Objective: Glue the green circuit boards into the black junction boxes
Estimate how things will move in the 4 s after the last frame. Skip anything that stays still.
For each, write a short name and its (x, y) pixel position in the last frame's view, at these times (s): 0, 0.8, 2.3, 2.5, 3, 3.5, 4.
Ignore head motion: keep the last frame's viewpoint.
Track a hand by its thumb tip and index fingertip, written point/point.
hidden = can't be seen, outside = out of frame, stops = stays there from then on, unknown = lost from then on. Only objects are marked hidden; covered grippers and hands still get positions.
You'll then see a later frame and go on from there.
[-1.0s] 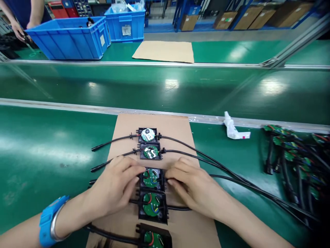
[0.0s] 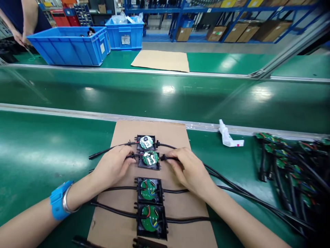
left hand: (132, 157)/(134, 153) (143, 157)/(141, 158) (136, 159)/(140, 162) (136, 159)/(136, 162) (132, 170)/(145, 156) (144, 168)/(150, 166) (140, 171)/(146, 172)
right hand: (173, 159)/(168, 157) (169, 171)/(165, 176) (157, 169)/(152, 166) (157, 169)/(152, 168) (156, 170)/(152, 167) (167, 174)/(164, 169) (163, 162)/(163, 167)

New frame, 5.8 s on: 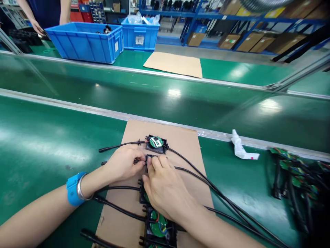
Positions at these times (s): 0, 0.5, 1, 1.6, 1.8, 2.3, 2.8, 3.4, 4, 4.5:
black junction box with circuit board and cables: (153, 163) (156, 170) stops
left hand: (142, 161)/(145, 164) (138, 145)/(138, 141) (151, 138)/(149, 137) (147, 139)/(147, 139) (144, 142)/(147, 139) (141, 141)/(142, 144) (140, 146)/(148, 140) (153, 149)/(155, 149) (152, 150)/(155, 149) (150, 153)/(161, 147)
right hand: (145, 174)/(146, 167) (173, 154)/(171, 146) (179, 157)/(173, 159) (167, 151)/(158, 148) (166, 149)/(156, 145) (166, 149)/(158, 149) (165, 150)/(157, 149) (174, 151)/(169, 149) (169, 144)/(168, 150) (170, 147)/(168, 151)

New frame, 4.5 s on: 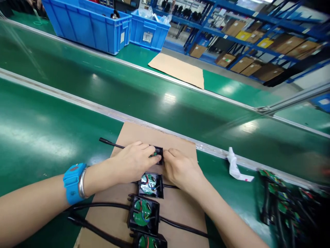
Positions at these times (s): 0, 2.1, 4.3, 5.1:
black junction box with circuit board and cables: (156, 155) (152, 166) hidden hidden
black junction box with circuit board and cables: (150, 242) outside hidden hidden
left hand: (146, 162)/(158, 158) outside/(107, 242) outside outside
right hand: (168, 158)/(165, 162) outside outside outside

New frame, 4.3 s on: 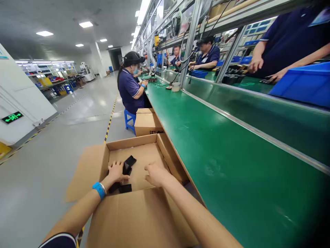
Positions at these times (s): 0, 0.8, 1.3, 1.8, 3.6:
left hand: (128, 173)/(127, 167) (131, 156)/(130, 154) (132, 154)/(131, 151) (128, 154)/(126, 151) outside
right hand: (143, 177)/(144, 171) (143, 187)/(138, 175) (145, 180)/(146, 176) (144, 181)/(144, 174) unknown

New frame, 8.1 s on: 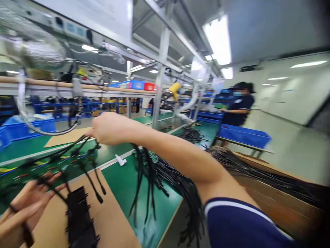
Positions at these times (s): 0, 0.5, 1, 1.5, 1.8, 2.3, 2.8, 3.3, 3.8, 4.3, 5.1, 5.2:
round green circuit board with cables: hidden hidden (72, 187) (79, 201) (79, 193) (81, 187) (77, 187) stops
round green circuit board with cables: hidden hidden (78, 204) (86, 222) (90, 219) (90, 219) (90, 219) (89, 218) (80, 200) (79, 206) (76, 201) (76, 201)
round green circuit board with cables: hidden hidden (81, 226) (88, 240) (87, 235) (87, 235) (87, 235) (87, 235) (87, 235) (87, 235) (89, 235) (86, 225)
right hand: (89, 136)/(98, 139) (87, 142)/(91, 143) unknown

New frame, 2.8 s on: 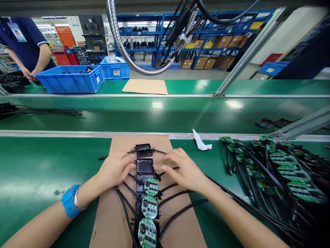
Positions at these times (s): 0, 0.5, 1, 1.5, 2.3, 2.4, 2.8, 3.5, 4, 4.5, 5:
round green circuit board with cables: (151, 187) (152, 191) (144, 163) (143, 170) stops
round green circuit board with cables: (150, 207) (150, 207) (150, 207) (150, 207) (152, 215) (151, 201) (145, 185) (141, 184) stops
round green circuit board with cables: (147, 233) (147, 233) (147, 233) (147, 233) (147, 233) (147, 233) (147, 233) (147, 240) (148, 247) (145, 208) (142, 206)
left hand: (131, 165)/(132, 163) (135, 177)/(134, 180) (125, 161)/(125, 164) (130, 176)/(133, 173) (131, 198)/(130, 199) (130, 189)/(128, 192) (125, 181)/(121, 186) (130, 220)/(131, 217) (120, 229)/(123, 231) (119, 209)/(116, 213) (117, 207)/(115, 209)
right hand: (164, 168)/(164, 162) (155, 199)/(156, 188) (155, 166)/(151, 159) (158, 165)/(155, 169) (152, 222)/(156, 210) (155, 208)/(156, 196) (158, 183)/(154, 181) outside/(149, 230) (149, 247)/(153, 239) (167, 198)/(168, 206) (169, 203)/(166, 209)

